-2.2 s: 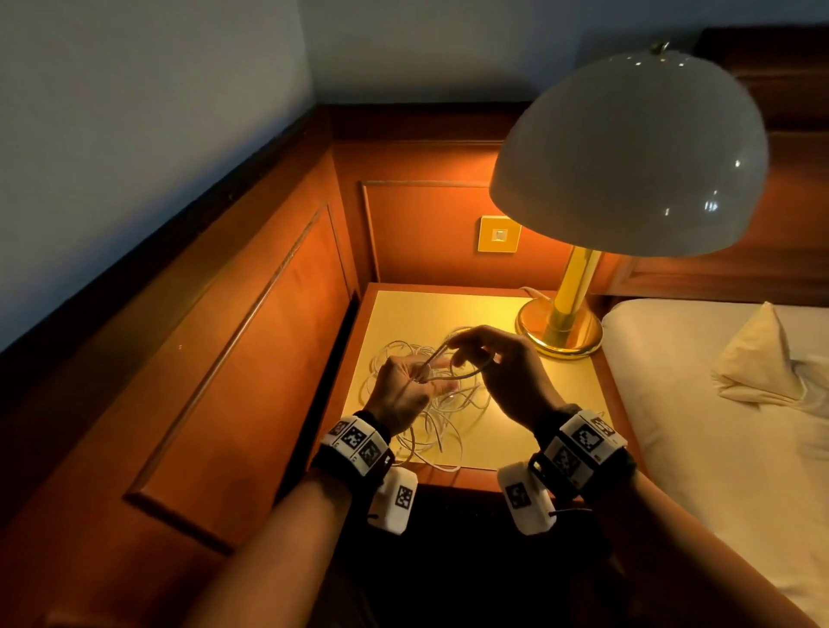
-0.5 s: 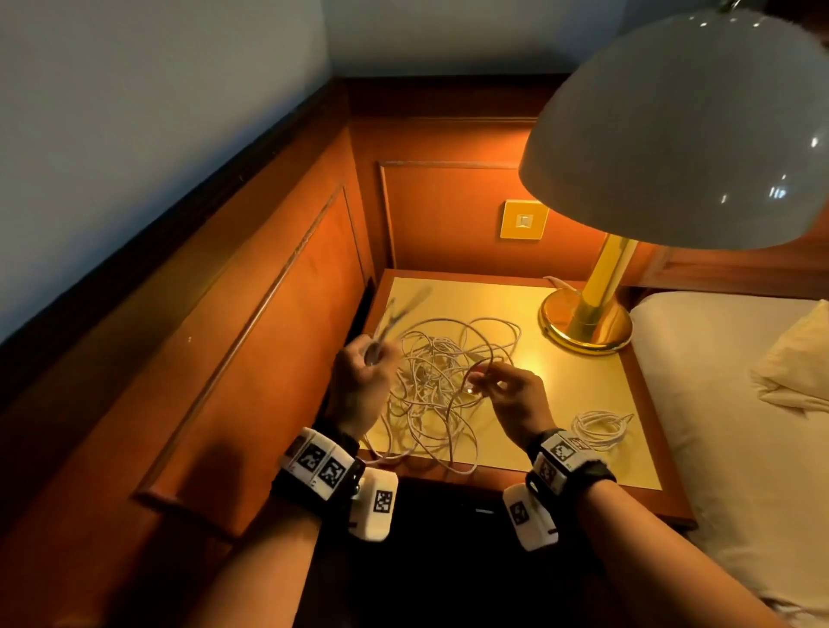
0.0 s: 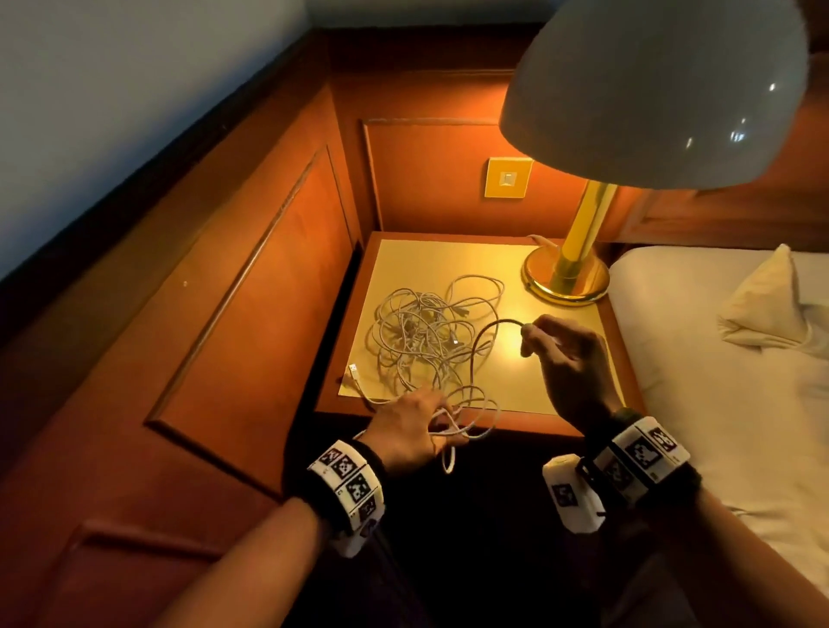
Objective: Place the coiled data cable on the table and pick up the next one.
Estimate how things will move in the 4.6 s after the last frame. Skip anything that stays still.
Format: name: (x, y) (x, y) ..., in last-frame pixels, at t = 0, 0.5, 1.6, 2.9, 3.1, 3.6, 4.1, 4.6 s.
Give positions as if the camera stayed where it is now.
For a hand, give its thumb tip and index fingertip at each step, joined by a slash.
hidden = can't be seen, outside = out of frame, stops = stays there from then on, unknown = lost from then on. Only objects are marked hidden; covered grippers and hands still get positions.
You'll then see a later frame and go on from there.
white data cable: (471, 388) (554, 491) (529, 435) (514, 467) (506, 452) (482, 398) (512, 451) (518, 446)
left hand: (464, 439)/(450, 414) (533, 489)/(533, 449) (462, 351)/(499, 407) (497, 370)/(522, 402) (511, 377)/(540, 408) (491, 360)/(521, 346) (508, 417)/(510, 433) (525, 415)/(566, 440)
right hand: (528, 325)/(527, 356) (535, 426)/(560, 455) (506, 397)/(497, 389) (512, 386)/(515, 374) (513, 372)/(495, 360) (487, 413)/(475, 408) (503, 442)/(511, 428) (534, 394)/(517, 384)

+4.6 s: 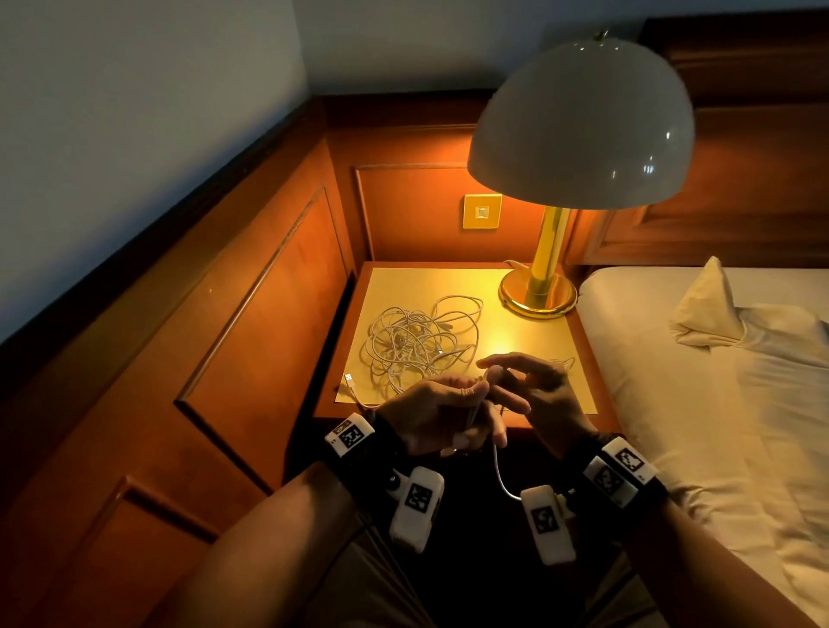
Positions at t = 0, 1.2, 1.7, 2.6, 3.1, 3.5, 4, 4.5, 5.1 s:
white data cable: (486, 414) (481, 404) (459, 373) (472, 366) (464, 394) (475, 382) (456, 357) (478, 382) (477, 370)
left hand: (489, 386)/(523, 405) (482, 365)/(499, 385) (469, 387)/(470, 393) (477, 333)/(503, 353) (472, 361)/(470, 415) (472, 338)/(496, 360) (474, 361)/(467, 380) (474, 339)/(473, 361) (465, 323)/(479, 348)
right hand: (497, 371)/(484, 365) (482, 368)/(466, 367) (457, 410)/(460, 402) (459, 409)/(448, 415) (475, 384)/(483, 375) (481, 402)/(470, 391) (462, 398)/(464, 397) (480, 347)/(460, 341) (486, 333)/(478, 324)

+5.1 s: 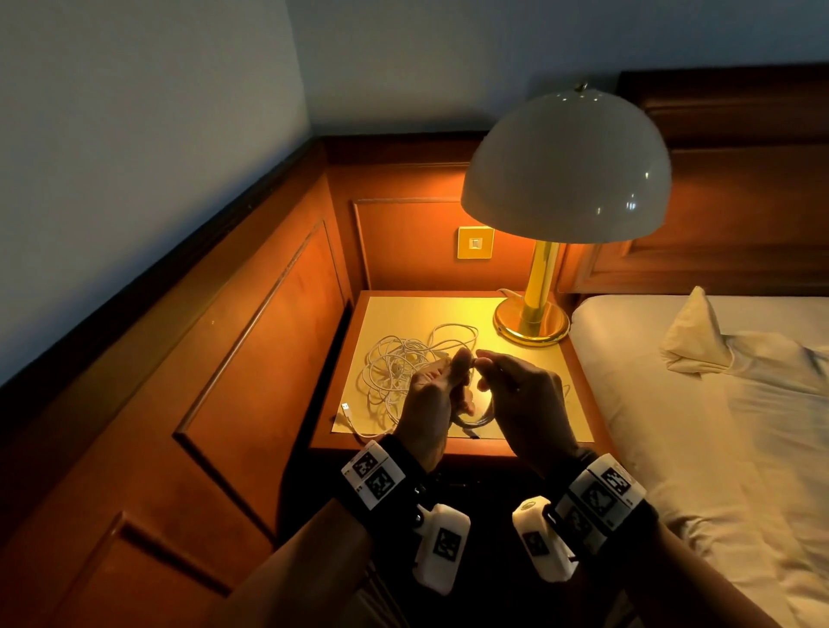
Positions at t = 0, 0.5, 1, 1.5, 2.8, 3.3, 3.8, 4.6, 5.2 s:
white data cable: (474, 399) (472, 401) (466, 399) (463, 396) (467, 405) (491, 382) (492, 388) (485, 373) (488, 357)
left hand: (462, 353)/(476, 377) (461, 351)/(474, 377) (456, 357)/(460, 381) (454, 354)/(470, 377) (464, 355)/(475, 378) (445, 398)/(456, 396) (444, 383)/(450, 385) (475, 365)/(449, 352) (488, 388)/(497, 374)
right hand: (482, 363)/(475, 353) (483, 368)/(470, 364) (498, 362)/(490, 358) (483, 363)/(470, 376) (477, 375)/(472, 370) (508, 353)/(512, 364) (504, 359)/(508, 367) (498, 343)/(495, 358) (514, 333)/(500, 353)

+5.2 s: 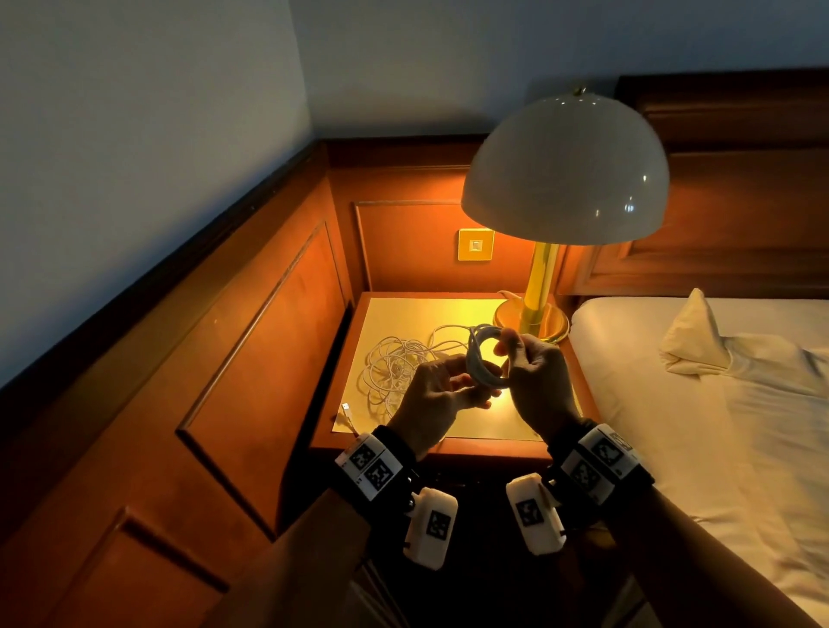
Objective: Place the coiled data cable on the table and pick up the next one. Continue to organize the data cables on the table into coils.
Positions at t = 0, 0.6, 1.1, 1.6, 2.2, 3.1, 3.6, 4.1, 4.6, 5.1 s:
white data cable: (487, 356) (489, 369) (480, 375) (480, 385) (509, 406) (495, 403) (483, 399) (491, 393) stops
white data cable: hidden hidden hidden hidden hidden hidden hidden (421, 338) (411, 373) (412, 334)
left hand: (487, 387)/(495, 373) (440, 424)/(472, 407) (467, 379)/(470, 390) (452, 385)/(461, 393) (482, 427)/(487, 437) (445, 383)/(444, 372) (435, 369)/(440, 367) (419, 318)/(419, 318) (391, 332)/(404, 293) (391, 303)/(397, 314)
right hand: (512, 332)/(499, 352) (505, 336)/(501, 352) (498, 351)/(500, 358) (503, 381)/(495, 383) (527, 386)/(514, 396) (504, 398)/(504, 386) (488, 375)/(495, 375) (416, 347)/(420, 336) (410, 351)/(407, 358) (414, 347)/(414, 353)

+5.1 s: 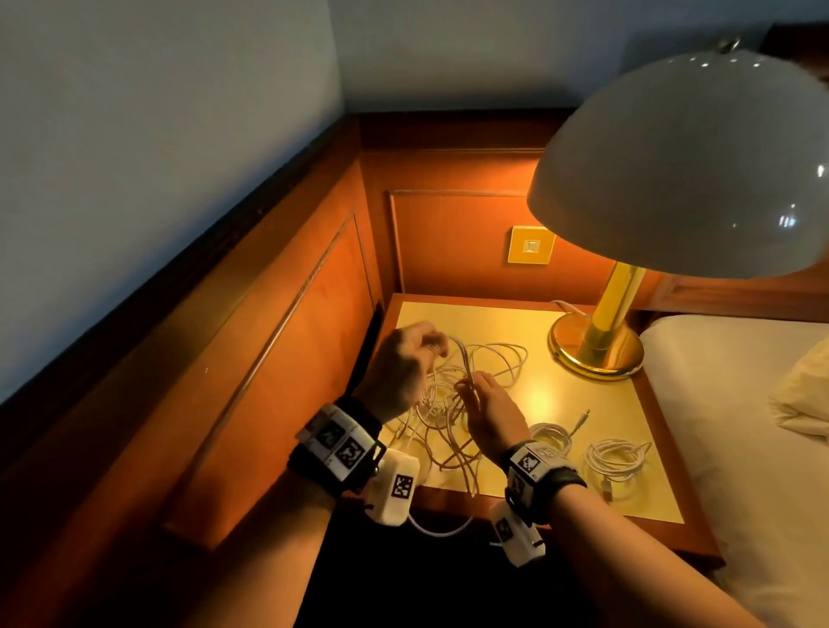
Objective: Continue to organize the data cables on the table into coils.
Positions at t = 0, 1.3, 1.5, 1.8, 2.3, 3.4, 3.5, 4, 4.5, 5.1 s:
white data cable: (460, 375) (460, 422) (455, 416) (392, 419) (363, 359) outside outside (567, 619) (560, 568) (544, 550)
left hand: (437, 341)/(445, 358) (477, 472)/(472, 442) (459, 433)/(465, 457) (402, 388)/(411, 409) (344, 347)/(362, 371) (499, 585)/(455, 609) (518, 601)/(465, 611) (557, 534)/(566, 564) (550, 484)/(597, 537) (571, 504)/(564, 546)
right hand: (459, 385)/(458, 391) (484, 357)/(477, 392) (502, 341)/(490, 376) (485, 376)/(472, 380) (407, 440)/(421, 389) (543, 543)/(536, 504) (561, 566)/(548, 527) (577, 529)/(568, 512) (550, 519)/(534, 506) (548, 557)/(560, 548)

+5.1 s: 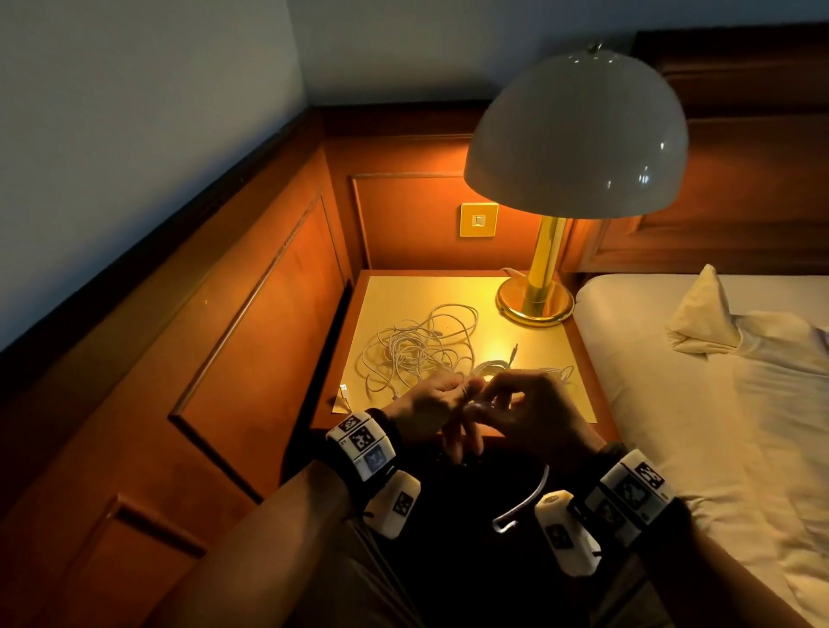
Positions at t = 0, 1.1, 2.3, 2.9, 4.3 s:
white data cable: (469, 412) (473, 404) (469, 406) (476, 375) (470, 357)
left hand: (487, 379)/(485, 411) (474, 377)/(471, 409) (473, 365)/(475, 410) (476, 344)/(500, 352) (472, 374)/(477, 384)
right hand: (470, 413)/(479, 406) (471, 408)/(479, 405) (471, 395)/(482, 386) (465, 416)/(460, 435) (480, 419)/(467, 403)

